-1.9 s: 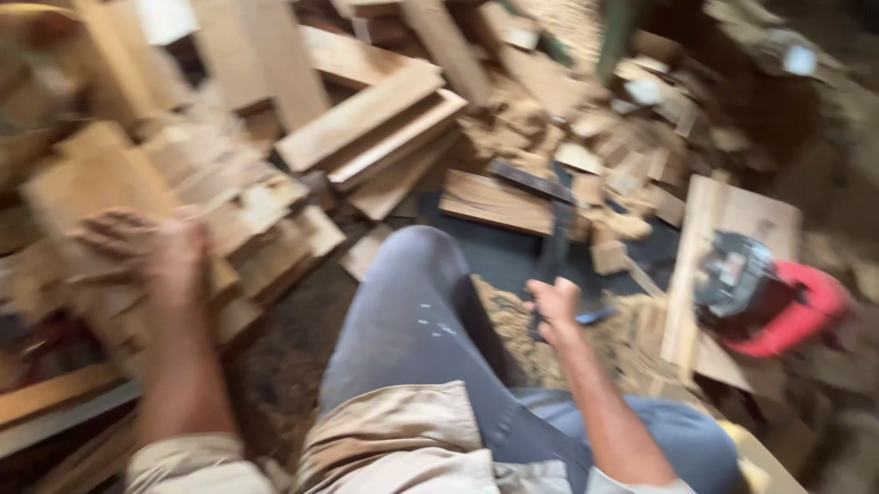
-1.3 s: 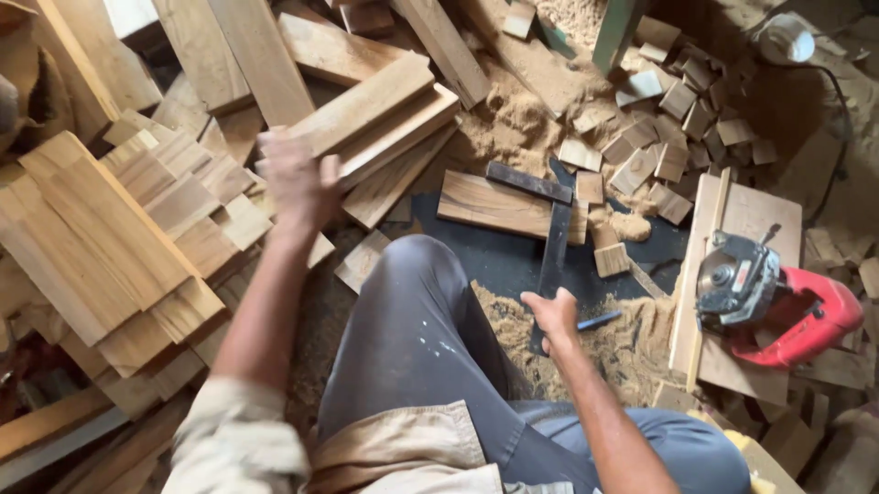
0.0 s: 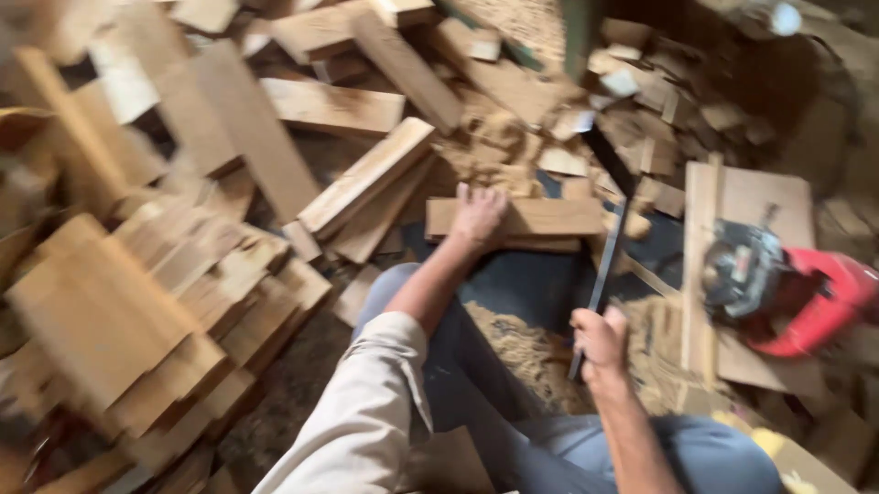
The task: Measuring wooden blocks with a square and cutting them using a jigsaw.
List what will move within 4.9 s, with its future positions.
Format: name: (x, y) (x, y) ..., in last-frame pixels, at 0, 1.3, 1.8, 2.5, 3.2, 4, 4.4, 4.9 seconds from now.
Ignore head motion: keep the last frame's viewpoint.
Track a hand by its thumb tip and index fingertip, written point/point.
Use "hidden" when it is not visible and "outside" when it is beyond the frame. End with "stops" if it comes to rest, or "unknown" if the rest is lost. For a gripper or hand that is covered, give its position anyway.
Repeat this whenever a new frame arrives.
black metal try square: (613, 233) (536, 276) (531, 281) stops
red power saw with wooden base plate: (766, 281) (764, 295) (729, 292) (602, 294) (592, 281) (588, 279) stops
wooden plank with grey streak: (515, 217) (503, 238) (500, 240) (489, 242) (485, 242) stops
left hand: (496, 211)/(503, 190) (532, 219)/(509, 200) (527, 218)/(507, 204) (524, 222)/(500, 206) (524, 221)/(496, 210) stops
right hand: (577, 315)/(583, 321) (829, 310)/(844, 303) (765, 288)/(771, 279) (619, 309)/(620, 308) (618, 299)/(615, 300) (617, 295)/(614, 294) stops

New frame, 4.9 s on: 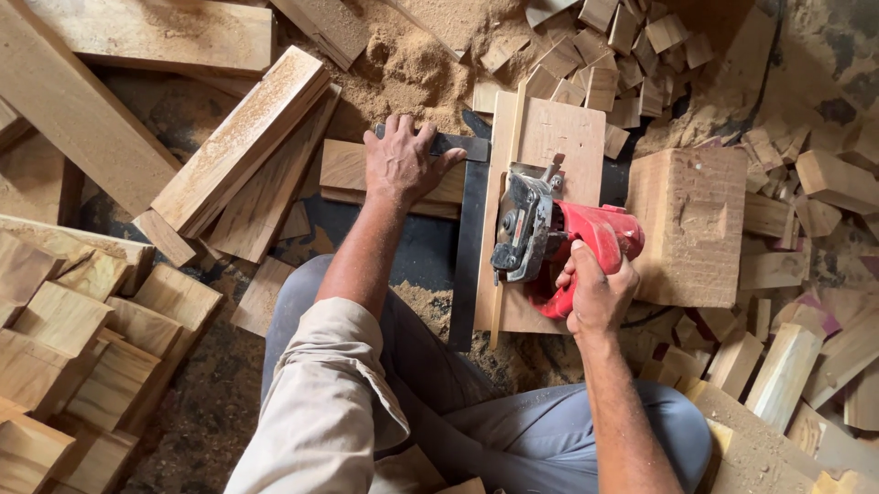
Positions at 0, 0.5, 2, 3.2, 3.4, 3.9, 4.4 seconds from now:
black metal try square: (472, 224) (472, 224) (469, 222) (464, 221) (467, 227) (434, 251) (441, 284)
red power saw with wooden base plate: (552, 228) (552, 221) (545, 185) (597, 254) (598, 261) (591, 258) (604, 260)
wooden plank with grey streak: (411, 172) (411, 172) (407, 173) (404, 160) (399, 170) (397, 155) (412, 163)
left hand: (465, 154)/(428, 132) (464, 155)/(428, 135) (462, 153)/(426, 135) (462, 154)/(428, 119) (456, 161)/(419, 120) (365, 214)/(351, 197) (442, 187)/(468, 125)
right hand: (580, 244)/(576, 241) (582, 238)/(579, 235) (585, 190)/(582, 189) (638, 237)/(639, 230) (631, 230)/(628, 232) (622, 217)/(613, 230) (631, 221)/(620, 234)

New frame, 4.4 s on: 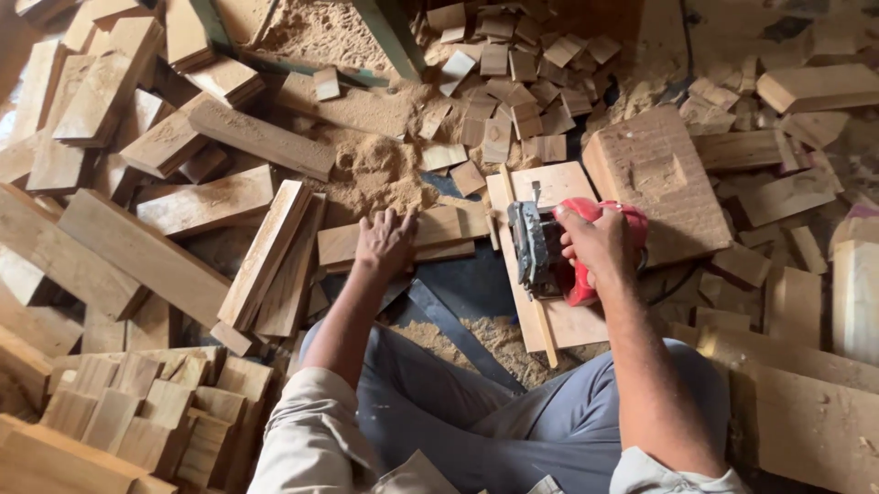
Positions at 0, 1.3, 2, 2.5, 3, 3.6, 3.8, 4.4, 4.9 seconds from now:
black metal try square: (446, 322) (442, 322) (435, 268) (436, 272) (444, 269) stops
red power saw with wooden base plate: (556, 251) (554, 253) (554, 256) (542, 255) (502, 249) (488, 254) stops
wooden plank with grey streak: (389, 236) (395, 238) (395, 238) (397, 248) (397, 247) (390, 251) stops
left hand: (421, 245)/(415, 193) (394, 298)/(377, 288) (386, 229)/(380, 194) (411, 216)/(401, 198) (423, 223)/(402, 209) (423, 222)/(395, 217) (419, 217)/(395, 218) stops
right hand: (559, 210)/(562, 224) (558, 212)/(563, 226) (557, 218)/(563, 230) (553, 224)/(557, 226) (524, 242)/(527, 238) (510, 254)/(513, 254) stops

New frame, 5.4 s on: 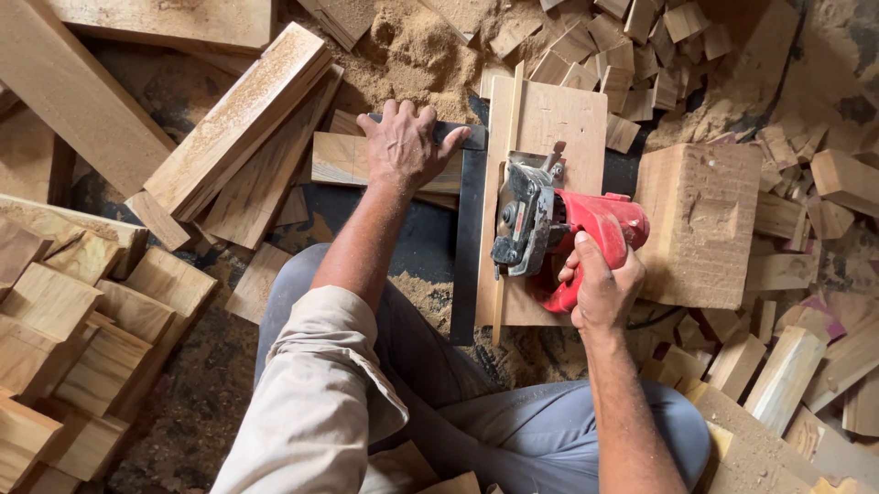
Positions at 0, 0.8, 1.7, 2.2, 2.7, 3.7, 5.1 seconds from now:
black metal try square: (470, 217) (468, 217) (465, 216) (464, 216) (462, 215) (482, 220) (506, 301)
red power saw with wooden base plate: (552, 220) (550, 219) (547, 203) (547, 185) (544, 158) (612, 253) (633, 265)
wooden plank with grey streak: (405, 165) (404, 165) (403, 165) (401, 164) (398, 163) (402, 160) (420, 144)
small wooden offcut: hidden hidden hidden hidden hidden (508, 173) (569, 4)
left hand: (466, 130)/(424, 125) (465, 133)/(424, 126) (464, 132)/(425, 123) (462, 132)/(424, 121) (462, 129)/(424, 123) (465, 135)/(418, 108) (541, 67)/(528, 8)
right hand: (582, 236)/(580, 232) (582, 238)/(581, 236) (584, 217)/(582, 217) (584, 194)/(581, 191) (587, 157)/(589, 144) (647, 229)/(645, 222) (664, 229)/(655, 237)

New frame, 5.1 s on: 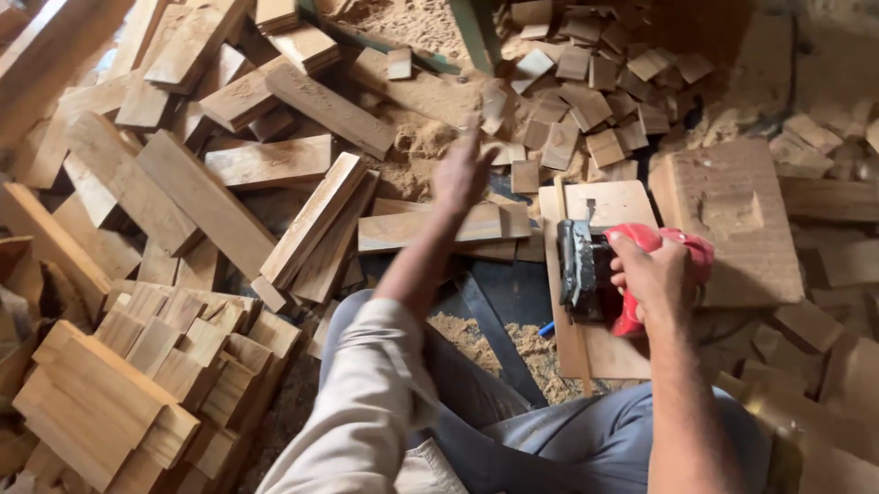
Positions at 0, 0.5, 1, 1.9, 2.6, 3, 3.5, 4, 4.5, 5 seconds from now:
black metal try square: (488, 322) (488, 322) (488, 322) (479, 314) (461, 247) (455, 261) (454, 259) (451, 263) stops
red power saw with wooden base plate: (604, 274) (604, 279) (594, 272) (593, 276) (584, 262) (563, 247) (521, 259) (517, 258) (516, 256) (515, 249)
left hand: (498, 150)/(476, 119) (444, 221)/(430, 208) (440, 238)/(446, 205) (423, 285)/(423, 264) (447, 196)/(444, 181) (460, 202)/(440, 198) (454, 196)/(436, 205) (452, 198)/(434, 208) stops
right hand: (614, 236)/(618, 246) (608, 240)/(613, 257) (602, 233)/(606, 245) (602, 237)/(605, 251) (601, 232)/(604, 236) (585, 232)/(590, 229) (543, 261)/(547, 262) stops

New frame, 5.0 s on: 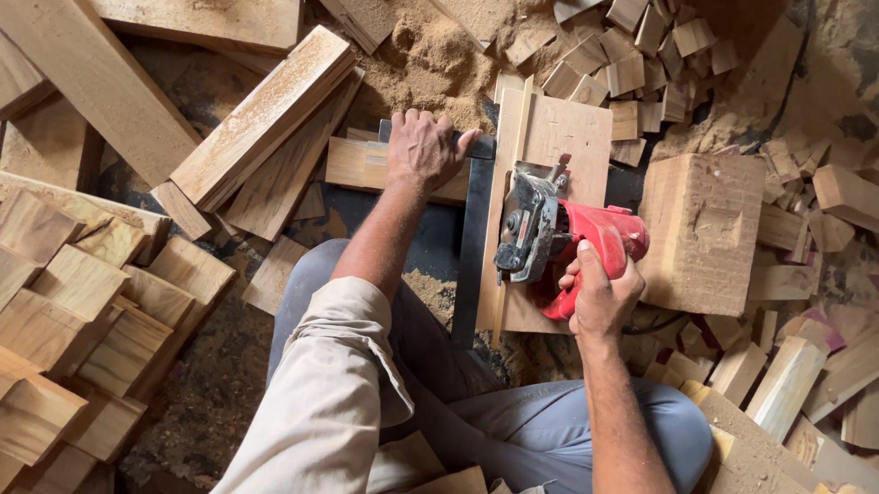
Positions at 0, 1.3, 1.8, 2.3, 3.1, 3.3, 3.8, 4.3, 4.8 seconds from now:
black metal try square: (474, 224) (475, 228) (474, 224) (477, 220) (479, 252) (471, 257) (468, 286) stops
red power saw with wooden base plate: (554, 225) (555, 202) (553, 182) (584, 178) (609, 258) (606, 257) (614, 258) stops
wooden plank with grey streak: (416, 170) (416, 172) (411, 169) (416, 169) (423, 160) (423, 160) (421, 156) (412, 160) (450, 164)
left hand: (477, 131)/(440, 135) (475, 133)/(441, 138) (474, 132)/(443, 136) (477, 127)/(442, 134) (448, 201)/(403, 171) (421, 217)/(401, 198) (504, 197)/(502, 157) (506, 135)/(508, 106) (469, 166)/(458, 153)
right hand: (586, 243)/(584, 244) (592, 212)/(589, 214) (597, 186)/(594, 187) (634, 173)/(637, 158) (647, 223)/(640, 232) (640, 221)/(628, 233) (644, 223)/(638, 235) (648, 235)/(639, 245) (646, 238)/(638, 246)

